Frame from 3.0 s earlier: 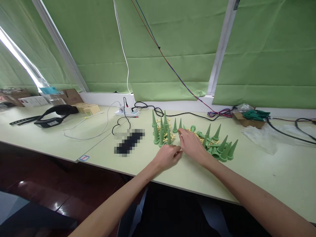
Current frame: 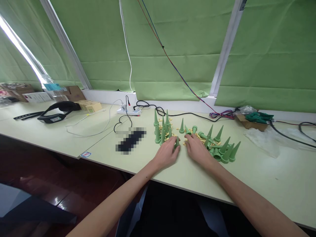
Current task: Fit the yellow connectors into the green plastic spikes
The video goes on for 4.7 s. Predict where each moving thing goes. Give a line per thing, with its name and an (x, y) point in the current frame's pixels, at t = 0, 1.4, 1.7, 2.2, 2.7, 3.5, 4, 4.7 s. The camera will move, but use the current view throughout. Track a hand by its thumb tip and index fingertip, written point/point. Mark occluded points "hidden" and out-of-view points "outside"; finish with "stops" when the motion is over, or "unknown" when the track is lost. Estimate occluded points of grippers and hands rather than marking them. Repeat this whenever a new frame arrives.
yellow connector: hidden hidden (187, 137) (184, 140) (181, 142) (181, 142) (180, 141) (178, 140)
right hand: (187, 142)/(184, 138) (190, 143)/(184, 140) (188, 140)/(183, 138) (182, 140)/(181, 140) (182, 139)/(181, 141) stops

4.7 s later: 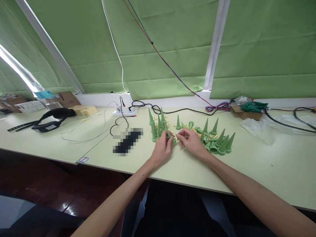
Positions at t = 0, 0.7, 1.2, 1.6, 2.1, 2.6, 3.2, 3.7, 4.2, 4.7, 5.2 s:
right hand: (176, 135)/(179, 138) (176, 136)/(177, 139) (177, 135)/(179, 142) (177, 135)/(183, 143) (176, 136)/(176, 140) (176, 135)/(182, 144) (175, 136)/(175, 141) (176, 136)/(183, 144) (175, 137)/(173, 134) (176, 137)/(180, 143) (175, 135)/(181, 143)

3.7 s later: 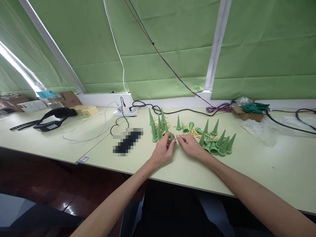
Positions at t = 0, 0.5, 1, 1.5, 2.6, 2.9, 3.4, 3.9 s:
right hand: (177, 136)/(183, 145) (175, 138)/(174, 135) (176, 137)/(180, 144) stops

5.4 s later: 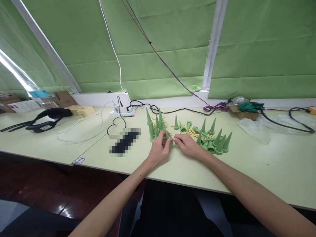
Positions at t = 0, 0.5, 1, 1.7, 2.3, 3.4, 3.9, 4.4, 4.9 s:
right hand: (173, 138)/(179, 145) (173, 136)/(174, 140) (173, 137)/(174, 140) (173, 136)/(175, 141) (174, 136)/(178, 143) (174, 136)/(179, 144) (173, 137)/(175, 139) (174, 138)/(176, 142) (173, 136)/(179, 145)

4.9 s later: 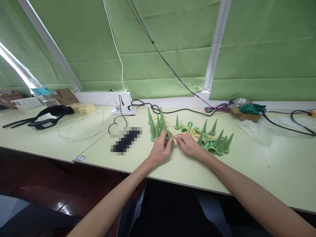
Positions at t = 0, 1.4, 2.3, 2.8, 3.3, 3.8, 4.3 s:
yellow connector: (174, 138) (176, 138) hidden hidden hidden (174, 143) (173, 145)
left hand: (173, 139)/(172, 138) (175, 142)/(175, 141) (172, 138)/(171, 138) (173, 139)/(170, 142) (171, 136)/(172, 137) (169, 134)/(172, 138) (168, 134)/(172, 139)
right hand: (174, 136)/(180, 145) (176, 135)/(184, 142) (174, 138)/(179, 145) (174, 137)/(180, 145) (173, 140)/(179, 145) (172, 144)/(179, 147) (173, 147)/(180, 149)

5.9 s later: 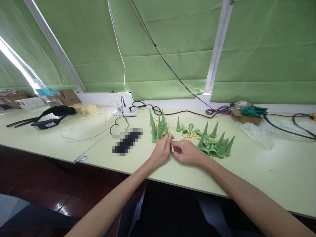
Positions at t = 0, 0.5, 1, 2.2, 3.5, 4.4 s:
green plastic spike: (171, 145) (172, 145) (172, 140) stops
left hand: (171, 137)/(174, 141) (172, 137)/(168, 144) (175, 141)/(175, 139) (175, 141)/(173, 138) (177, 143)/(171, 148) (175, 141)/(170, 146)
right hand: (177, 151)/(180, 153) (183, 142)/(180, 142) (188, 141)/(181, 136) (183, 141)/(178, 141) (180, 138)/(181, 140) (179, 136)/(178, 140)

